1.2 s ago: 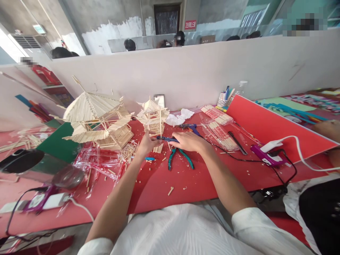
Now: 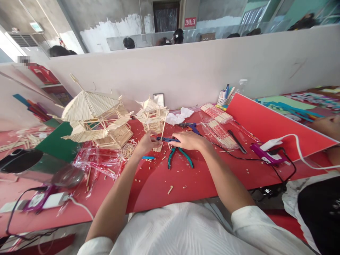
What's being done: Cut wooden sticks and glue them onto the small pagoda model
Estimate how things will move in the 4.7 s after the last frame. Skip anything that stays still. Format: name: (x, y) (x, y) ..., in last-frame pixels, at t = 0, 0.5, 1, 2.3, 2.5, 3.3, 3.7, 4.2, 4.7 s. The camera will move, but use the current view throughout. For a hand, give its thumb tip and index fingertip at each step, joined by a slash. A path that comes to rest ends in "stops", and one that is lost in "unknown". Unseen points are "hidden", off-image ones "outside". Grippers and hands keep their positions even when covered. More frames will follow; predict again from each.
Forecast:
blue cutting pliers: (170, 140) (170, 140) (184, 130) (171, 126) (171, 127) (175, 123) (177, 122) (176, 123) (174, 125)
long wooden stick: (164, 126) (163, 127) (168, 134) (166, 124) (165, 124) (170, 119) (172, 118) (171, 119) (169, 120)
left hand: (164, 143)/(157, 136) (165, 143)/(158, 135) (166, 145)/(163, 142) (168, 138)/(161, 133) (167, 139)/(162, 136) (163, 135)/(164, 136) (165, 133)/(163, 133) stops
right hand: (171, 143)/(174, 142) (171, 144)/(174, 142) (183, 137)/(181, 132) (165, 135)/(168, 132) (164, 135)/(168, 133) (164, 131)/(169, 129) (165, 128)/(169, 128) (165, 129)/(169, 129) (164, 130)/(168, 131)

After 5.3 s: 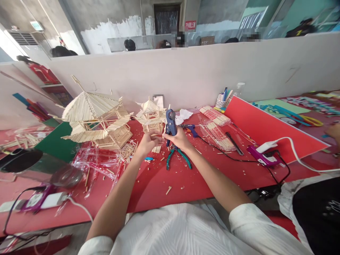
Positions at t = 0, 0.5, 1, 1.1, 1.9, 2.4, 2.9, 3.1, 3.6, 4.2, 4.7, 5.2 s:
blue cutting pliers: (171, 127) (171, 128) (171, 128) (171, 129) (173, 127) (170, 129) (169, 129) (169, 129) (176, 127) (174, 140) (173, 142) (171, 143)
long wooden stick: (166, 123) (166, 123) (166, 123) (166, 123) (166, 123) (165, 125) (164, 125) (163, 126) (161, 125) (165, 128) (166, 131) (166, 130)
left hand: (165, 139)/(162, 135) (166, 138)/(162, 137) (166, 139)/(164, 137) (166, 139)/(164, 137) (166, 140)/(164, 138) (166, 140)/(164, 139) (166, 141)/(163, 138) (166, 141)/(163, 139) (164, 141)/(160, 139) (166, 144)/(163, 143) (167, 146)/(165, 145) (167, 146)/(166, 145)
right hand: (163, 134)/(168, 133) (163, 133)/(165, 132) (162, 134)/(165, 132) (162, 134)/(165, 132) (164, 133)/(166, 131) (163, 135)/(166, 135) (162, 136)/(164, 134) (162, 136)/(164, 135) (174, 132)/(175, 134) (171, 144)/(177, 143) (171, 146)/(177, 144) (170, 143)/(176, 146)

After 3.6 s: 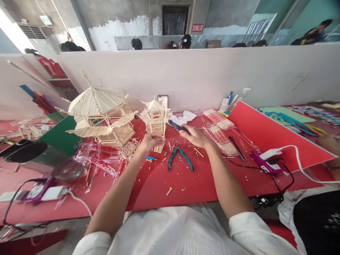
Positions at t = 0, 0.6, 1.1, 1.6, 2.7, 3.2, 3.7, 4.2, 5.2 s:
blue cutting pliers: (180, 128) (176, 141) (175, 143) (173, 144) (173, 141) (173, 141) (172, 140) (173, 140) (178, 141)
long wooden stick: (165, 125) (168, 128) (168, 131) (168, 131) (173, 128) (174, 128) stops
left hand: (167, 141)/(163, 138) (169, 144)/(166, 143) (170, 146)/(167, 145) (170, 146)/(168, 145) (170, 144)/(168, 142) (171, 144)/(168, 141) (170, 144)/(168, 141) (170, 143)/(168, 141) (167, 145)/(165, 139)
right hand: (177, 133)/(178, 134) (174, 144)/(179, 144) (174, 146)/(180, 145) (173, 144)/(179, 147) (172, 143)/(180, 146) (173, 143)/(181, 146) (174, 142)/(181, 147) (174, 143)/(181, 146) (178, 143)/(182, 145)

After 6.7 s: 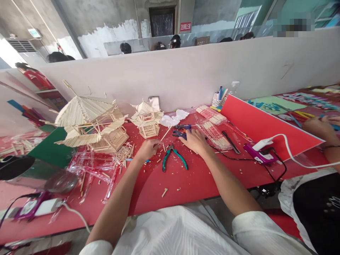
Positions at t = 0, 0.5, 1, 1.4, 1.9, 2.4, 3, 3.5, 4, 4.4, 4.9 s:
blue cutting pliers: (182, 135) (182, 146) (184, 155) stops
long wooden stick: (166, 135) (167, 134) (172, 132) (168, 143) (158, 153) stops
short wooden stick piece: hidden hidden hidden hidden (156, 145) (160, 140) (160, 142) (160, 143) (160, 142) (160, 141) (162, 140)
left hand: (159, 145)/(163, 145) (161, 146)/(165, 146) (159, 147)/(161, 144) (160, 150)/(161, 153) (157, 140)/(155, 141) (162, 140)/(160, 139) (162, 143)/(163, 140) (161, 146)/(163, 139) (160, 145)/(162, 141) (162, 144)/(162, 139) (166, 140)/(166, 144)
right hand: (180, 137)/(187, 133) (172, 139)/(176, 136) (169, 135)/(168, 134) (168, 146)/(165, 136) (160, 147)/(160, 147) (162, 140)/(161, 138) (162, 141)/(163, 137) (162, 142)/(164, 138) (162, 142)/(165, 137) (162, 141)/(166, 136) (163, 137)/(166, 134)

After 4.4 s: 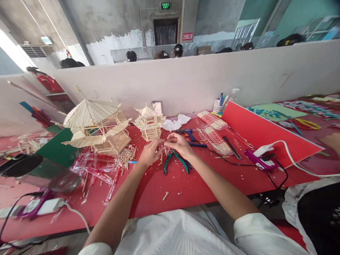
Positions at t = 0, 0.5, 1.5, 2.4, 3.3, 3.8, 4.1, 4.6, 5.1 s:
blue cutting pliers: (185, 159) (185, 159) (185, 159) (185, 159) (185, 159) (183, 149) (183, 138) (169, 142) (169, 143)
left hand: (164, 147)/(164, 142) (168, 143)/(168, 147) (168, 143)/(168, 146) (168, 144)/(166, 144) (157, 146)/(158, 146) (160, 145)/(160, 147) (161, 143)/(159, 146) (160, 139)/(159, 143) (161, 139)/(159, 143)
right hand: (165, 144)/(168, 140) (166, 140)/(168, 138) (167, 140)/(166, 138) (167, 143)/(166, 143) (164, 150)/(163, 150) (182, 155)/(186, 142) (185, 144)/(186, 138) (171, 147)/(167, 145) (171, 147)/(167, 144)

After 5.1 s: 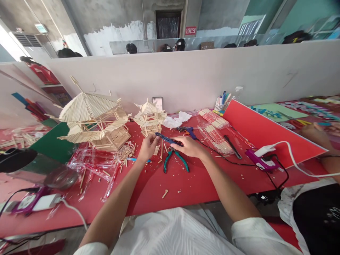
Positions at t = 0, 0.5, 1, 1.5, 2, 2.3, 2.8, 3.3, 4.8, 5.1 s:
blue cutting pliers: (170, 140) (170, 139) (171, 140) (168, 141) (183, 139) (183, 145) (187, 151) stops
left hand: (161, 136)/(159, 140) (160, 137)/(159, 141) (159, 137)/(158, 141) (158, 138)/(157, 142) (159, 141)/(158, 144) (157, 143)/(158, 148) (161, 145)/(162, 149) (164, 149)/(163, 152) (166, 141)/(161, 139) (166, 143)/(160, 139)
right hand: (171, 145)/(167, 141) (171, 144)/(168, 142) (171, 145)/(173, 145) (169, 145)/(174, 146) (181, 142)/(188, 141) (178, 148)/(186, 141) (177, 146)/(183, 139) (175, 142)/(176, 138) (166, 145)/(163, 142) (166, 145)/(163, 143)

